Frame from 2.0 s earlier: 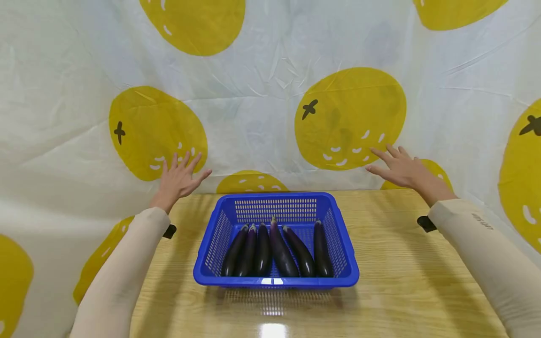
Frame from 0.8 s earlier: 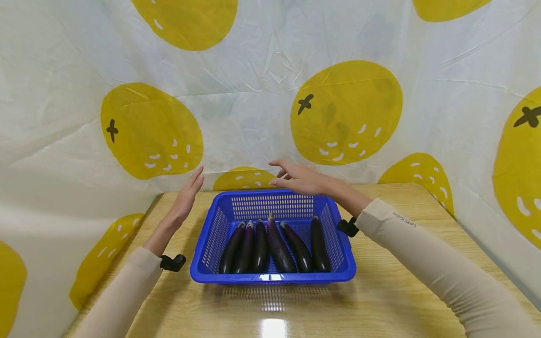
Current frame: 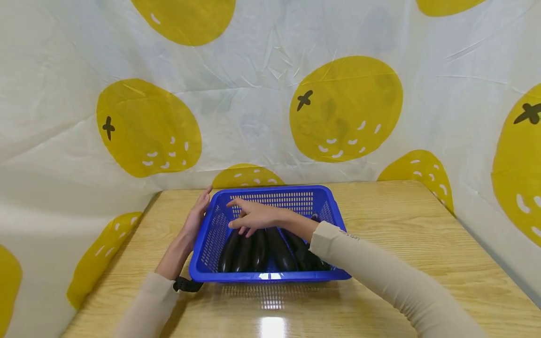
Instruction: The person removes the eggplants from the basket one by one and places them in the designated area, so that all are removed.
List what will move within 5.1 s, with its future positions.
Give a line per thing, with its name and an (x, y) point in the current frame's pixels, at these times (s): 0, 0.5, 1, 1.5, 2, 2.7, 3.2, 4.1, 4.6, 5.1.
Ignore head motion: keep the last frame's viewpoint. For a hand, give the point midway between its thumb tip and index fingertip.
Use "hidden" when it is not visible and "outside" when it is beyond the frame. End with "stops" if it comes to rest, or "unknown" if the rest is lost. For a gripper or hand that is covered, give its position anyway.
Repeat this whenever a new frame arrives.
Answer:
dark purple eggplant: (230, 249) (230, 249) (228, 248) (227, 248) (224, 245) (233, 225) (239, 212) (280, 173) (302, 173) (326, 170)
right hand: (232, 216) (232, 226) (226, 235) (224, 238) (224, 235) (228, 218) (237, 209) (288, 167) (313, 167) (338, 165)

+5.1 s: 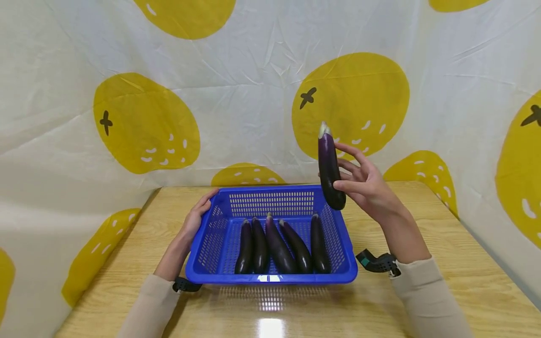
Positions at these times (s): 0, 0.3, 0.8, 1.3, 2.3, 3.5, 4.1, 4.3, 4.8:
dark purple eggplant: (329, 169) (341, 167) (351, 169) (356, 171) (351, 188) (346, 202) stops
right hand: (342, 164) (353, 165) (364, 166) (369, 165) (360, 185) (352, 201) stops

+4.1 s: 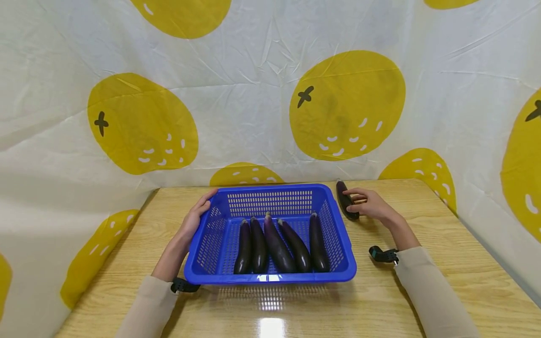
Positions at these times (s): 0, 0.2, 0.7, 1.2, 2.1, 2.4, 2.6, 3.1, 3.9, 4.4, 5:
right hand: (351, 201) (351, 202) (350, 204) (352, 203) (350, 205) (351, 205) (353, 205) (352, 205) (353, 203) (356, 185) (318, 171)

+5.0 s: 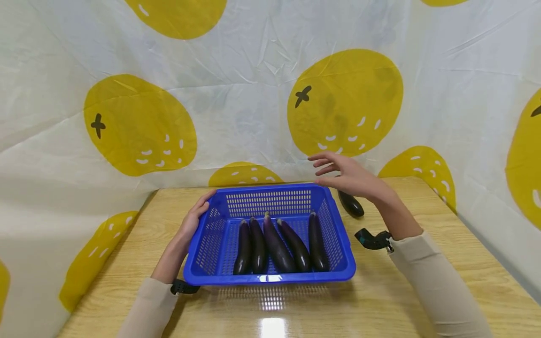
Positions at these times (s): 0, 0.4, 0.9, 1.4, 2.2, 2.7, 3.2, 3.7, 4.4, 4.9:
dark purple eggplant: (243, 247) (243, 247) (243, 247) (243, 247) (240, 250) (239, 250) (235, 250) (235, 247) (236, 243) (243, 225)
right hand: (317, 170) (269, 183) (246, 218) (241, 230) (235, 242) (232, 248) (231, 250) (231, 245) (231, 239) (238, 223)

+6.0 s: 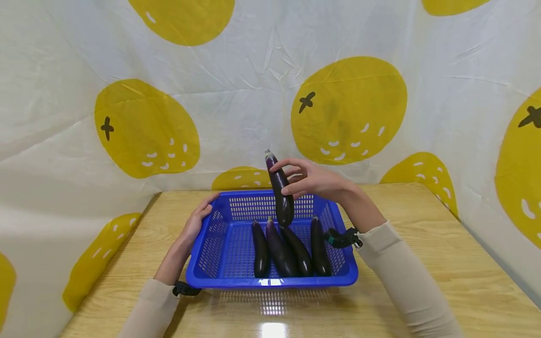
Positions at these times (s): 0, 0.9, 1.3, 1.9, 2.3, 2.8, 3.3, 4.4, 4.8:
dark purple eggplant: (281, 189) (319, 177) (335, 174) (351, 183) (360, 181) (370, 182) (375, 186) (372, 201) (372, 203)
right hand: (282, 182) (324, 170) (343, 167) (359, 176) (368, 176) (377, 179) (384, 180) (376, 198) (376, 201)

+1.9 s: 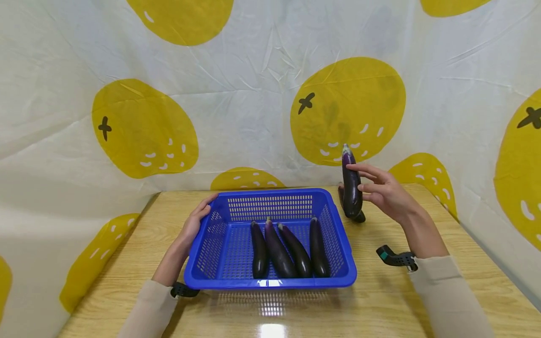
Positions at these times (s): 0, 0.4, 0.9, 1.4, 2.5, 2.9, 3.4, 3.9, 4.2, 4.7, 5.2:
dark purple eggplant: (351, 183) (360, 181) (370, 183) (374, 187) (371, 202) (371, 204) (369, 204) (365, 204) stops
right hand: (359, 176) (367, 177) (377, 180) (383, 180) (376, 199) (376, 201) (378, 203) (374, 204) (373, 204) (374, 201) (377, 196)

